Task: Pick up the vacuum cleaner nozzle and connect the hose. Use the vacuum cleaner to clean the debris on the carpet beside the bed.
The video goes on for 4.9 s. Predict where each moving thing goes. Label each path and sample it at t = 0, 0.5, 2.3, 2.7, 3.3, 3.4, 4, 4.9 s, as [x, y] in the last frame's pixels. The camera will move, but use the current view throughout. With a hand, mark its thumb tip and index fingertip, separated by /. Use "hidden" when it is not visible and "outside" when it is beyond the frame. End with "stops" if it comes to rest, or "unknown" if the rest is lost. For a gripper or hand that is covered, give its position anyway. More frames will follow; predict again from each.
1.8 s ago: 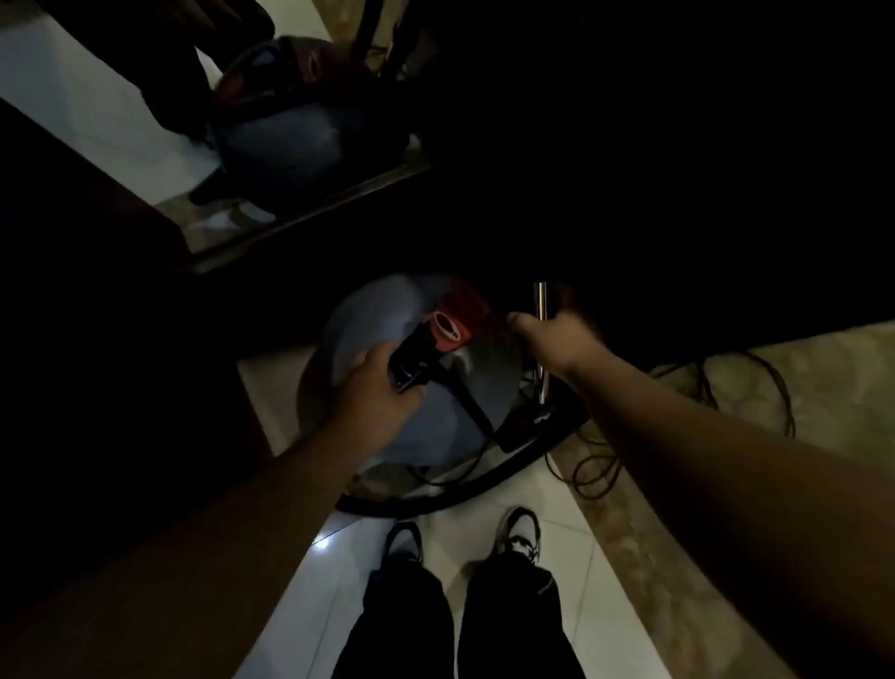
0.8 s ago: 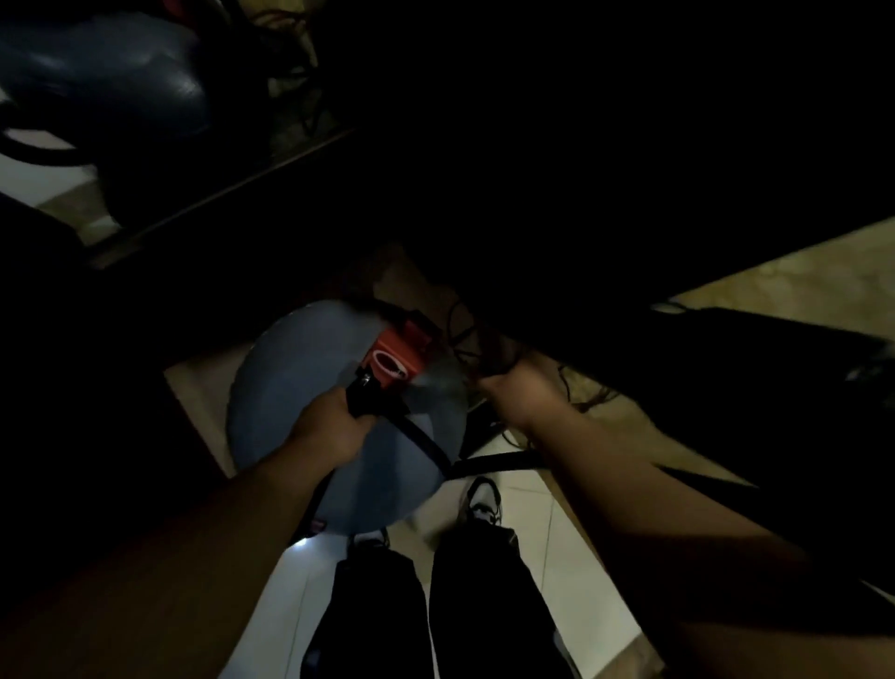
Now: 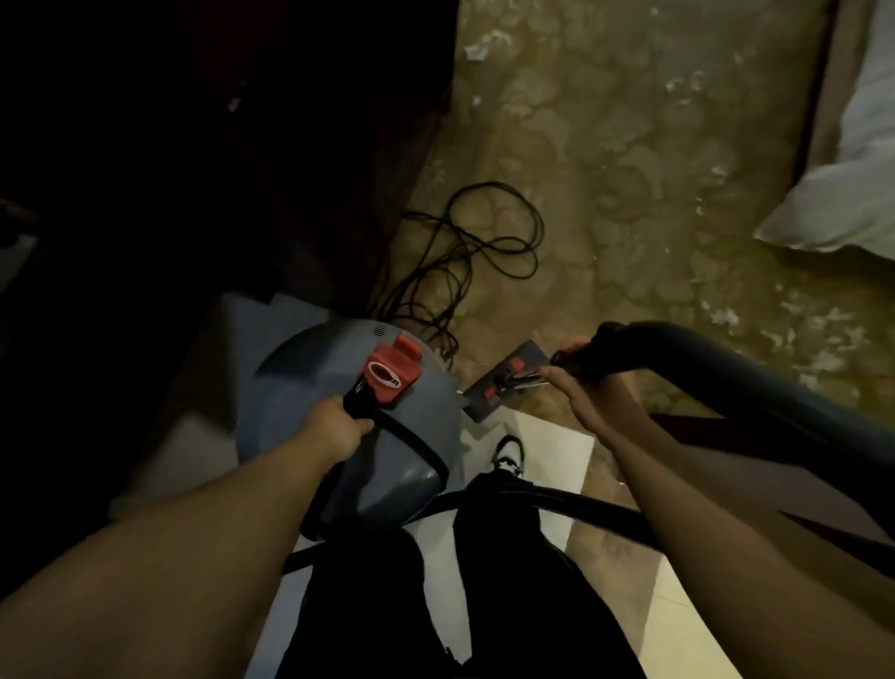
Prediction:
gray canister vacuum with red handle: [352, 423] [523, 280] [544, 159] [671, 76] stops
vacuum wand with black floor nozzle and hose: [594, 357] [804, 267] [690, 170] [707, 174] [840, 142] [874, 125] outside outside
left hand: [370, 422]/[356, 413] [545, 260]/[529, 265] [519, 181]/[509, 195] [713, 108]/[718, 115] [833, 129]/[858, 121] [850, 128]/[871, 120] [876, 163]/[892, 155] outside
right hand: [534, 343]/[544, 347] [753, 248]/[754, 251] [660, 156]/[661, 166] [681, 159]/[685, 170] [766, 164]/[770, 157] [807, 171]/[809, 168] outside outside

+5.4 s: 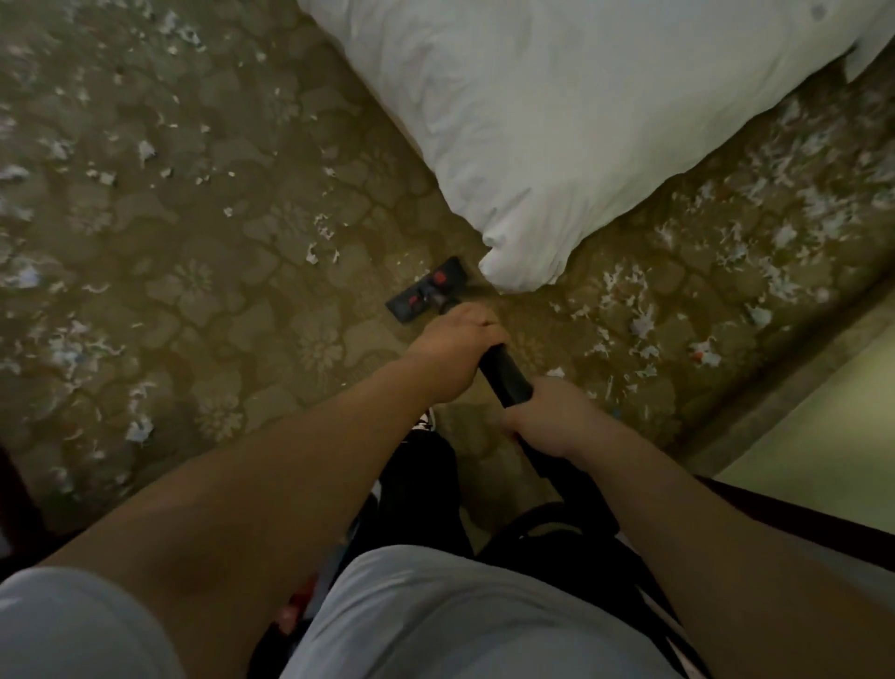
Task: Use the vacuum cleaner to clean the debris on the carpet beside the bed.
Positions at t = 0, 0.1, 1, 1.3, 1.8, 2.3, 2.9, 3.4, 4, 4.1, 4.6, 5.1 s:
vacuum wand with black floor nozzle and hose: [494, 364] [472, 323] [472, 351] [522, 425] [576, 496] [439, 455] [436, 417] [667, 513] [720, 490] [724, 486] [727, 531] [795, 589]
left hand: [471, 364]/[501, 344] [455, 324]/[479, 300] [470, 336]/[469, 314] [515, 404]/[510, 376] [564, 476]/[560, 442] [421, 439]/[419, 412] [424, 404]/[422, 377] [658, 493]/[660, 465] [725, 475]/[732, 459] [727, 471]/[733, 457] [729, 513]/[736, 503] [801, 568]/[802, 550]
right hand: [502, 422]/[514, 416] [479, 384]/[489, 380] [478, 416]/[488, 413] [535, 503]/[540, 490] [603, 591]/[605, 587] [471, 520]/[479, 513] [459, 476]/[475, 469] [682, 613]/[692, 621] [706, 565]/[703, 573] [709, 560]/[701, 566] [702, 583]/[706, 594] [771, 648]/[761, 660]

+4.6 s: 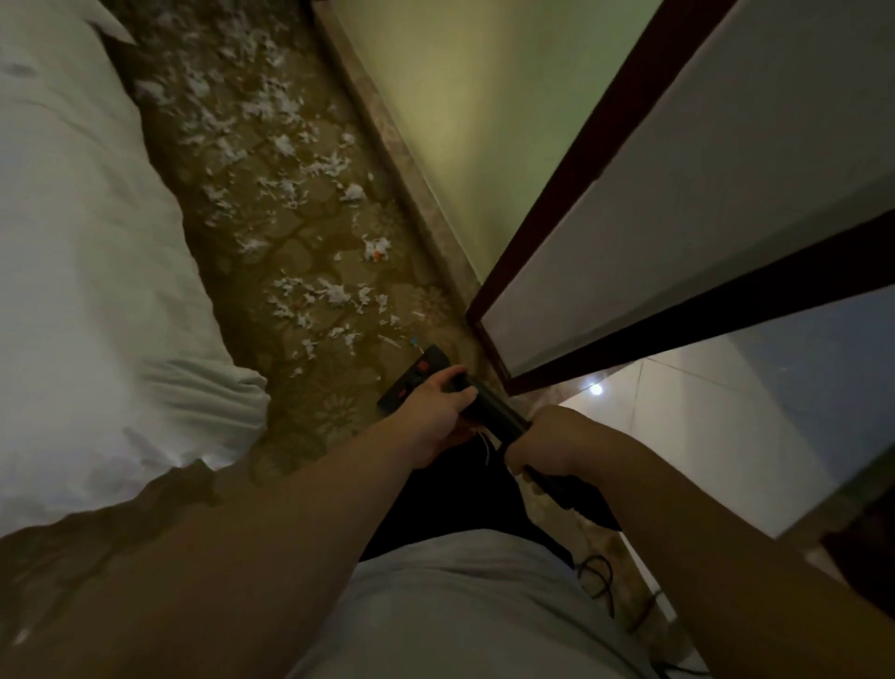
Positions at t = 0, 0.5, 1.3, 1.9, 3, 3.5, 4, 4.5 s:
vacuum wand with black floor nozzle and hose: [484, 406] [533, 363] [430, 274] [263, 182] [375, 382] [431, 394] [369, 257] [328, 148]
left hand: [474, 388]/[471, 369] [521, 348]/[512, 330] [424, 257]/[409, 247] [287, 170]/[287, 178] [389, 355]/[388, 365] [448, 369]/[445, 381] [392, 240]/[385, 259] [353, 135]/[346, 155]
right hand: [513, 463]/[521, 463] [565, 411]/[573, 419] [452, 321]/[456, 330] [243, 212]/[247, 219] [374, 434]/[376, 443] [429, 446]/[428, 456] [350, 291]/[348, 297] [301, 162]/[300, 170]

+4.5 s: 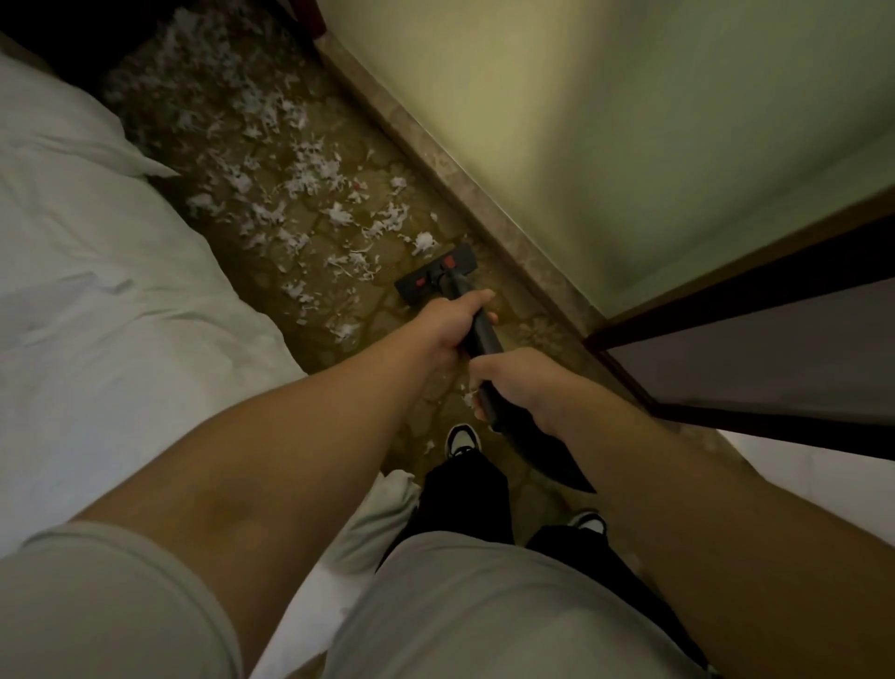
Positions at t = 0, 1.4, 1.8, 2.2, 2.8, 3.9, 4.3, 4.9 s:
vacuum wand with black floor nozzle and hose: [478, 333] [769, 655] [626, 604] [446, 519] [494, 533] outside outside [476, 611]
left hand: [492, 295]/[482, 310] [770, 599]/[741, 592] [621, 549]/[620, 558] [448, 470]/[450, 477] [495, 485]/[486, 486] [876, 671]/outside [729, 635]/[722, 642] [464, 551]/[468, 561]
right hand: [471, 384]/[470, 391] outside outside [458, 589]/[462, 596] [510, 608]/[510, 612] outside outside outside

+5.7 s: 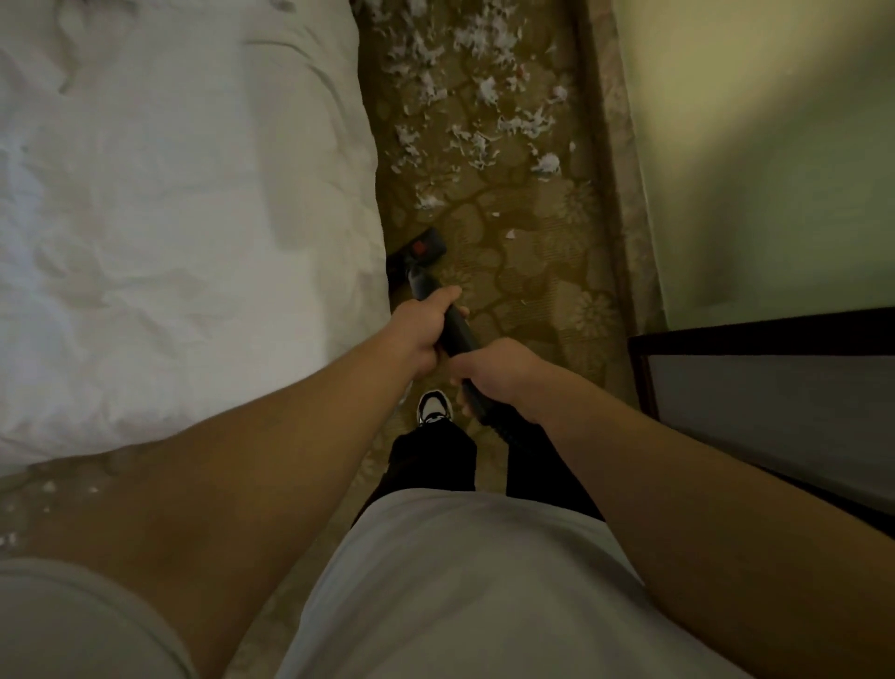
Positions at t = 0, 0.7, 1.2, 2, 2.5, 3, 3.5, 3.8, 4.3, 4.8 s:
vacuum wand with black floor nozzle and hose: [453, 330] [725, 371] [640, 260] [420, 47] [478, 61] [590, 175] [623, 244] [554, 197] [439, 62] [453, 51]
left hand: [460, 291]/[456, 305] [733, 332]/[720, 346] [648, 223]/[632, 241] [439, 23]/[437, 51] [501, 34]/[489, 63] [614, 147]/[584, 171] [639, 216]/[609, 235] [566, 168]/[553, 191] [455, 42]/[450, 67] [470, 28]/[459, 57]
right hand: [450, 380]/[455, 391] [737, 425]/[732, 436] [647, 296]/[641, 320] [409, 74]/[410, 84] [459, 84]/[458, 99] [576, 205]/[571, 220] [616, 279]/[609, 294] [551, 227]/[548, 243] [420, 77]/[419, 90] [436, 68]/[435, 83]

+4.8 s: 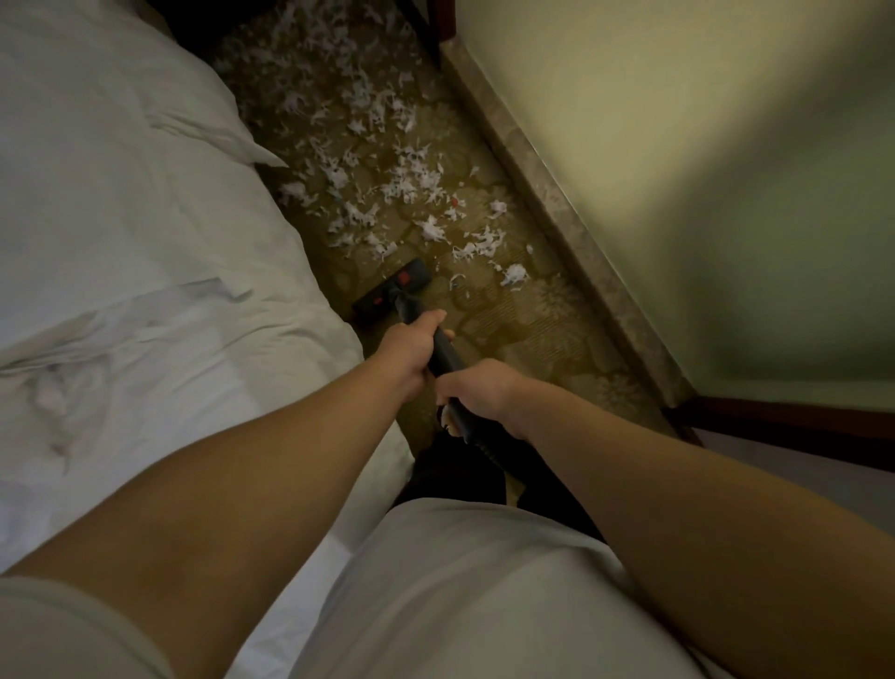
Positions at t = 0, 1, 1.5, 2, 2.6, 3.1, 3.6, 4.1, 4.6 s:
vacuum wand with black floor nozzle and hose: [442, 353] [728, 446] [617, 327] [460, 195] [552, 223] [714, 328] [695, 328] [549, 207] [496, 165]
left hand: [445, 314]/[438, 327] [723, 400]/[686, 407] [621, 291]/[585, 303] [470, 169]/[459, 190] [560, 195]/[540, 209] [719, 302]/[702, 318] [698, 298]/[677, 315] [559, 183]/[537, 204] [511, 150]/[498, 170]
right hand: [443, 402]/[444, 409] [752, 513]/[751, 522] [626, 371]/[620, 386] [463, 230]/[465, 241] [552, 257]/[552, 269] [725, 376]/[715, 386] [713, 378]/[700, 390] [550, 240]/[550, 254] [487, 199]/[489, 212]

